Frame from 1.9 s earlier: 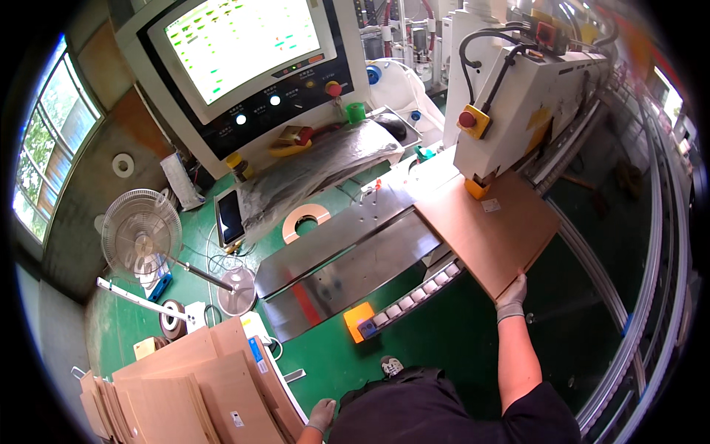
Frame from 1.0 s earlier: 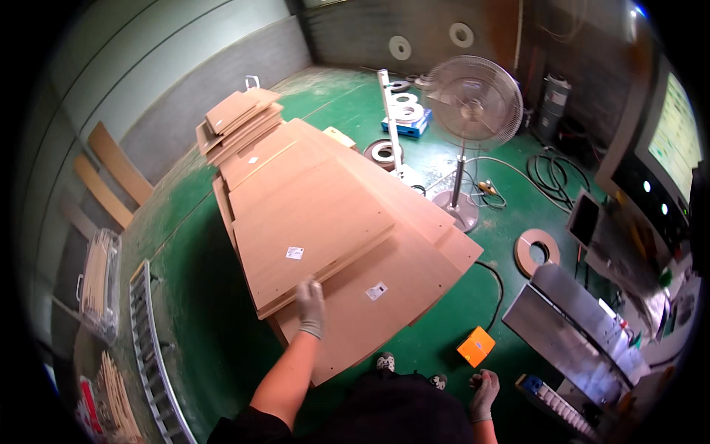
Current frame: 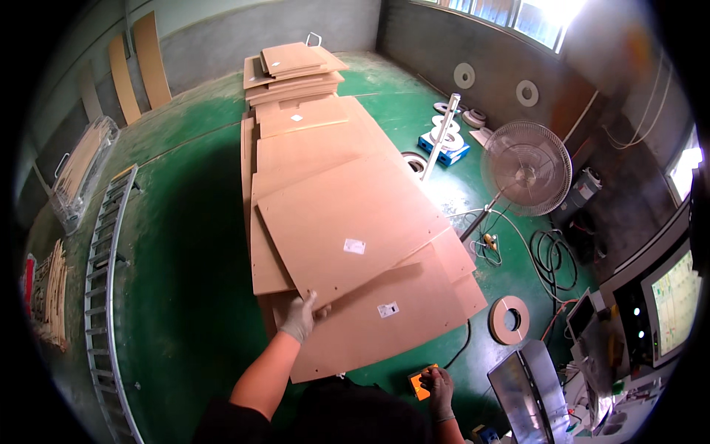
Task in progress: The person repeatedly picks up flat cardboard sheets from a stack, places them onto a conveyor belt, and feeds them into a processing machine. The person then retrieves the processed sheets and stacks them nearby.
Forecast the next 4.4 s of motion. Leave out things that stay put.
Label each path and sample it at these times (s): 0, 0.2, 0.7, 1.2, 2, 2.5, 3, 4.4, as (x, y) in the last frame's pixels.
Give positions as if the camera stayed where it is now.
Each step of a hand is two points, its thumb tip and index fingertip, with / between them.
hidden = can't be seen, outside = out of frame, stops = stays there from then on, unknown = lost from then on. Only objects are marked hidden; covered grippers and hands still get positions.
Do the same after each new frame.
large brown board with white label: (349, 224) (350, 246) (361, 268) (434, 314) outside outside outside hidden
left hand: (313, 292)/(318, 291) (314, 325)/(323, 328) (247, 301)/(257, 305) (300, 300)/(303, 312) (392, 365)/(387, 365) (444, 419)/(438, 422) (395, 421)/(392, 413) (288, 310)/(296, 315)
right hand: (437, 370)/(430, 369) (445, 363)/(439, 363) (432, 318)/(427, 321) (467, 398)/(451, 403) outside outside outside (402, 424)/(404, 424)

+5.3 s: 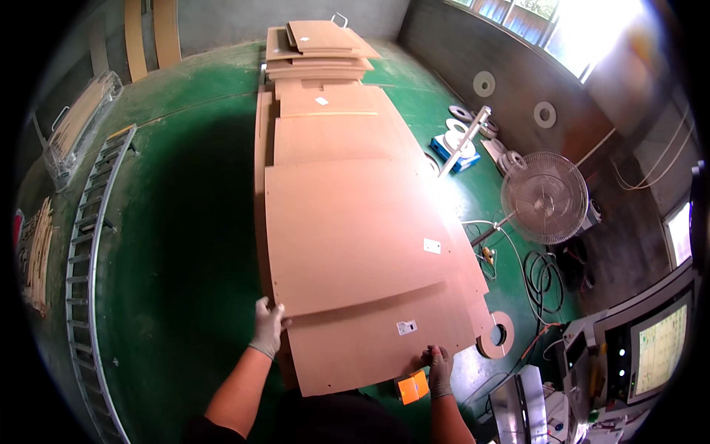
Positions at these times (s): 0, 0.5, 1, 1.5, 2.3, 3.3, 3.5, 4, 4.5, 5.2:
large brown board with corner label: (353, 238) (345, 270) (423, 320) outside hidden hidden outside hidden hidden hidden
large brown board with corner label: hidden (352, 192) (352, 192) (352, 192) (352, 192) (352, 192) (352, 192) (352, 192) (352, 192) (351, 227)
left hand: (280, 308)/(272, 299) (255, 325)/(260, 323) (255, 290)/(256, 285) (328, 304)/(326, 313) (438, 387)/(436, 391) outside (372, 416)/(368, 403) (349, 413)/(342, 407) (402, 399)/(399, 400) (273, 277)/(280, 282)
right hand: (436, 346)/(429, 347) (454, 320)/(446, 318) (439, 378)/(429, 379) outside outside outside outside outside outside outside

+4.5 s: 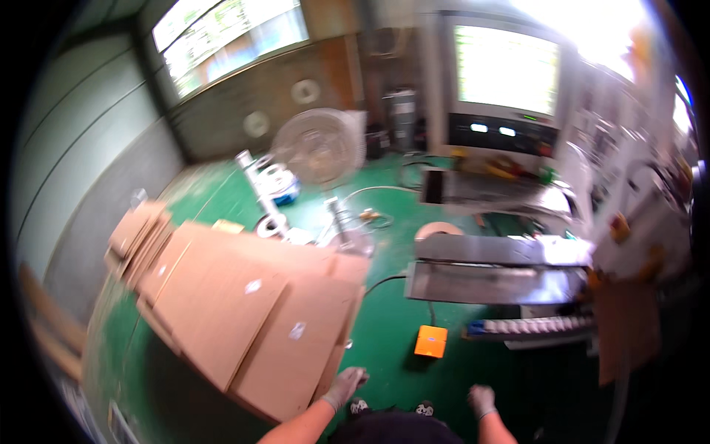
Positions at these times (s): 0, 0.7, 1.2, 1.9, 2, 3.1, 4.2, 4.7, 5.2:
large brown board with corner label: (219, 316) (222, 319) (228, 340) (250, 346) (252, 345) (448, 347) (542, 328) (576, 323) (597, 316)
left hand: (360, 371)/(365, 373) (223, 389)/(230, 387) (284, 414)/(291, 415) (218, 414)/(231, 420) (218, 414)/(230, 419) (326, 352)/(332, 354) (383, 386)/(384, 395) (385, 407)/(381, 411) (327, 395)/(331, 398)
right hand: (467, 391)/(468, 395) (461, 375)/(462, 379) (377, 332)/(376, 335) (330, 338)/(339, 344) (331, 338)/(339, 347) (514, 403)/(508, 400) (515, 377)/(509, 374) (571, 372)/(564, 360) (584, 369)/(579, 365)

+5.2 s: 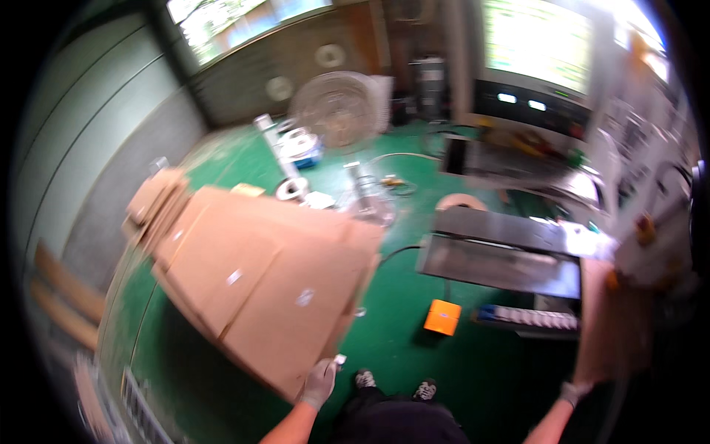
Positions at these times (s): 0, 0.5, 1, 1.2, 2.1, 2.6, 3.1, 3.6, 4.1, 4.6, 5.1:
narrow brown board with white label: (233, 277) (233, 277) (228, 284) (226, 285) (236, 328) (297, 299) (432, 313) (446, 289) (481, 272) (527, 279) (560, 286)
left hand: (328, 367)/(332, 369) (251, 352)/(242, 354) (224, 338)/(227, 343) (225, 338)/(228, 344) (232, 382)/(242, 376) (246, 354)/(256, 343) (366, 331)/(375, 328) (359, 295)/(372, 296) (397, 281)/(406, 280) (434, 303)/(441, 309) (375, 364)/(371, 367)
right hand: (587, 372)/(584, 366) (416, 377)/(414, 379) (456, 368)/(452, 374) (436, 389)/(439, 390) (403, 368)/(411, 367) (368, 314)/(353, 308) (486, 326)/(476, 314) (446, 328)/(432, 329) (490, 307)/(461, 305) (535, 310)/(513, 309) (574, 313)/(554, 314)

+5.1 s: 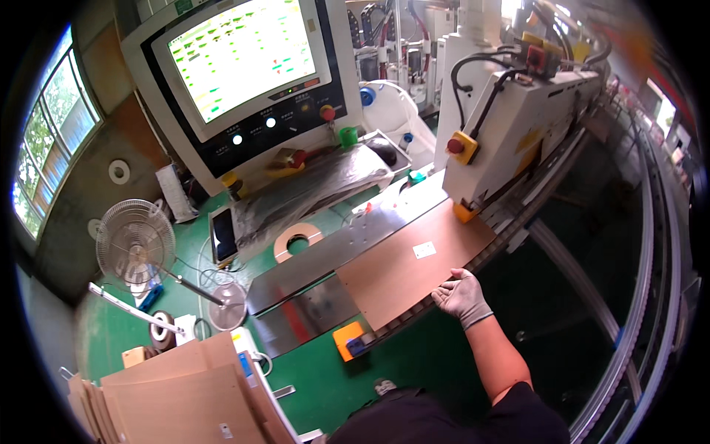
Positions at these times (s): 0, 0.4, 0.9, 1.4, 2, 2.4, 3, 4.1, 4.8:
narrow brown board with white label: (416, 260) (448, 238) (480, 219) hidden hidden hidden hidden hidden hidden
left hand: (330, 429)/(332, 431) (330, 422)/(331, 424) (338, 438)/(339, 433) outside outside outside outside outside outside
right hand: (451, 270)/(433, 282) (447, 282)/(443, 277) (463, 262)/(457, 258) (289, 429)/(284, 428) outside outside outside outside outside

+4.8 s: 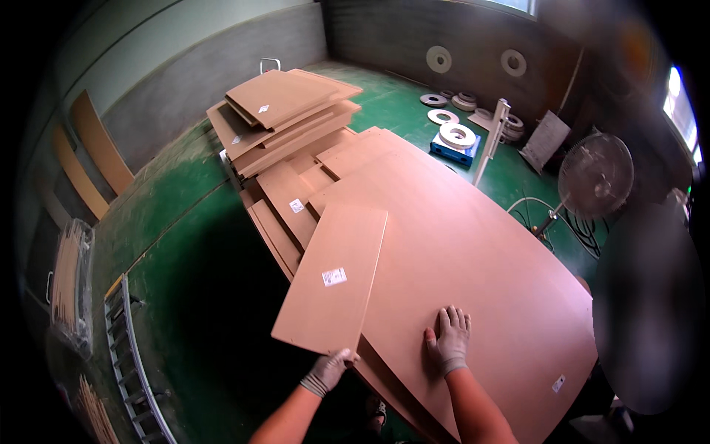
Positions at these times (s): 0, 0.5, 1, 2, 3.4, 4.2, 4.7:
narrow brown board with white label: (334, 277) (477, 412) outside (628, 401) hidden hidden hidden
left hand: (345, 350)/(350, 353) outside outside (599, 397)/(593, 396) (626, 395)/(614, 401) (617, 419)/(615, 414) (617, 417)/(616, 414)
right hand: (430, 331)/(445, 312) (459, 431)/(468, 412) outside (607, 428)/(607, 423) unknown

